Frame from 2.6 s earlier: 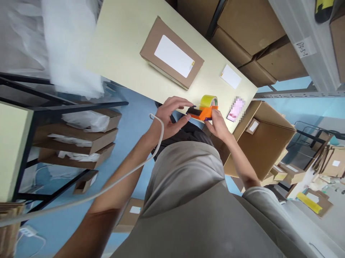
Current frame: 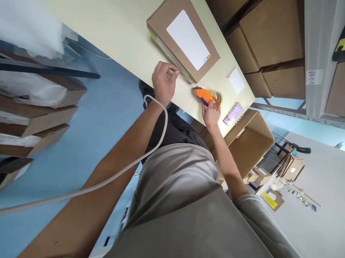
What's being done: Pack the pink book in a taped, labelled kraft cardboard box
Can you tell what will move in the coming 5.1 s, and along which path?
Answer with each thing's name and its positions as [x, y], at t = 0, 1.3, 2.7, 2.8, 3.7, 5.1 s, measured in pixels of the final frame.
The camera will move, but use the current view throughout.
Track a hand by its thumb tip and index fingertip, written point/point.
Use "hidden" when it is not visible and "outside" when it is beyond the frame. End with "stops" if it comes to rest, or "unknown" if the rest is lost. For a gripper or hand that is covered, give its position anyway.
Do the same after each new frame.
small kraft cardboard box: [184, 39] [196, 48] [185, 55] [185, 54] [189, 55] [188, 60]
orange and blue tape dispenser: [208, 97] [189, 101] [177, 83] [177, 86] [199, 97] [217, 93]
left hand: [181, 68]/[176, 72] [196, 66]/[186, 39] [207, 83]/[206, 62] [202, 84]/[209, 62] [196, 87]/[206, 72] [183, 93]/[191, 94]
right hand: [202, 100]/[206, 101] [180, 107]/[186, 104] [175, 94]/[167, 89] [176, 96]/[169, 92] [196, 103]/[195, 99] [210, 96]/[213, 92]

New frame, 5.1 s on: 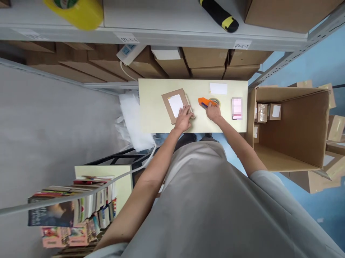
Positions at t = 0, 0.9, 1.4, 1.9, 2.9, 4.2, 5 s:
small kraft cardboard box: [177, 105] [175, 107] [178, 104] [180, 118] [180, 111] [175, 111] [175, 111]
orange and blue tape dispenser: [208, 103] [210, 106] [210, 106] [210, 106] [210, 106] [181, 44] [147, 7]
left hand: [189, 122]/[193, 118] [187, 127]/[187, 112] [194, 100]/[192, 88] [165, 113]/[165, 119] [164, 121]/[167, 111] [184, 64]/[179, 60] [193, 83]/[192, 81]
right hand: [207, 109]/[208, 104] [190, 118]/[188, 118] [195, 121]/[186, 123] [194, 121]/[194, 122] [191, 123]/[192, 117] [184, 60]/[184, 43] [178, 30]/[173, 22]

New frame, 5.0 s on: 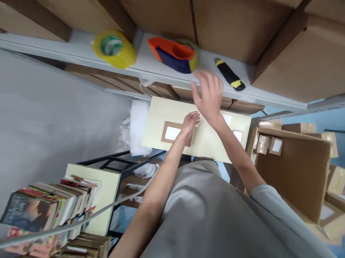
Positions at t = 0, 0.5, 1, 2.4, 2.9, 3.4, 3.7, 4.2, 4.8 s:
white adhesive label: [226, 120] [226, 120] [222, 120] [235, 121] [243, 131] [231, 133] [203, 134] [162, 145] [128, 149]
left hand: [200, 116]/[199, 114] [212, 124]/[210, 121] unknown
right hand: [194, 85]/[193, 76] [226, 121]/[229, 122] [226, 123]/[227, 122] [241, 118]/[238, 123] [251, 132]/[245, 136] [241, 132]/[238, 137] [207, 143]/[206, 141] [161, 155]/[167, 142] [130, 165]/[140, 141]

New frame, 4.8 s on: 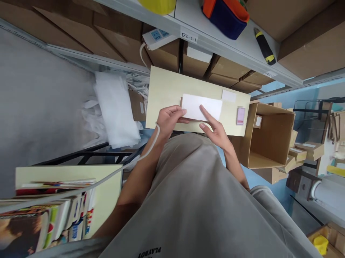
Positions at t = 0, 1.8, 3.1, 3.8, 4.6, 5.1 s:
white adhesive label: [202, 108] [217, 95] [203, 105] [198, 114] [207, 110] [203, 108]
left hand: [190, 110]/[185, 115] [223, 109]/[215, 110] [148, 102]/[149, 101] [153, 84]/[146, 79] [199, 112]/[200, 116] [199, 112]/[194, 111]
right hand: [198, 125]/[197, 105] [216, 121]/[219, 94] [217, 111]/[217, 114] [208, 117]/[208, 121] [201, 124]/[201, 126] [205, 121]/[204, 122]

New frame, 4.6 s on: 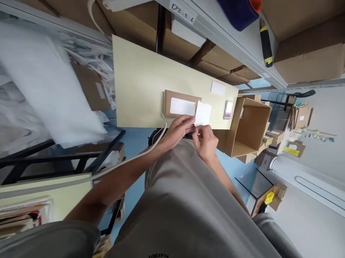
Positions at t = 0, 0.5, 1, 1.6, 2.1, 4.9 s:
white adhesive label: [203, 114] [197, 110] [201, 105] [206, 112] [191, 118] [177, 107]
left hand: [196, 119]/[195, 121] [193, 115]/[185, 113] [205, 112]/[195, 112] [196, 113]/[186, 105] [184, 117]/[180, 118] [165, 105]/[162, 104]
right hand: [195, 130]/[194, 130] [199, 124]/[196, 124] [211, 120]/[206, 121] [213, 125]/[211, 127] [206, 132]/[204, 133] unknown

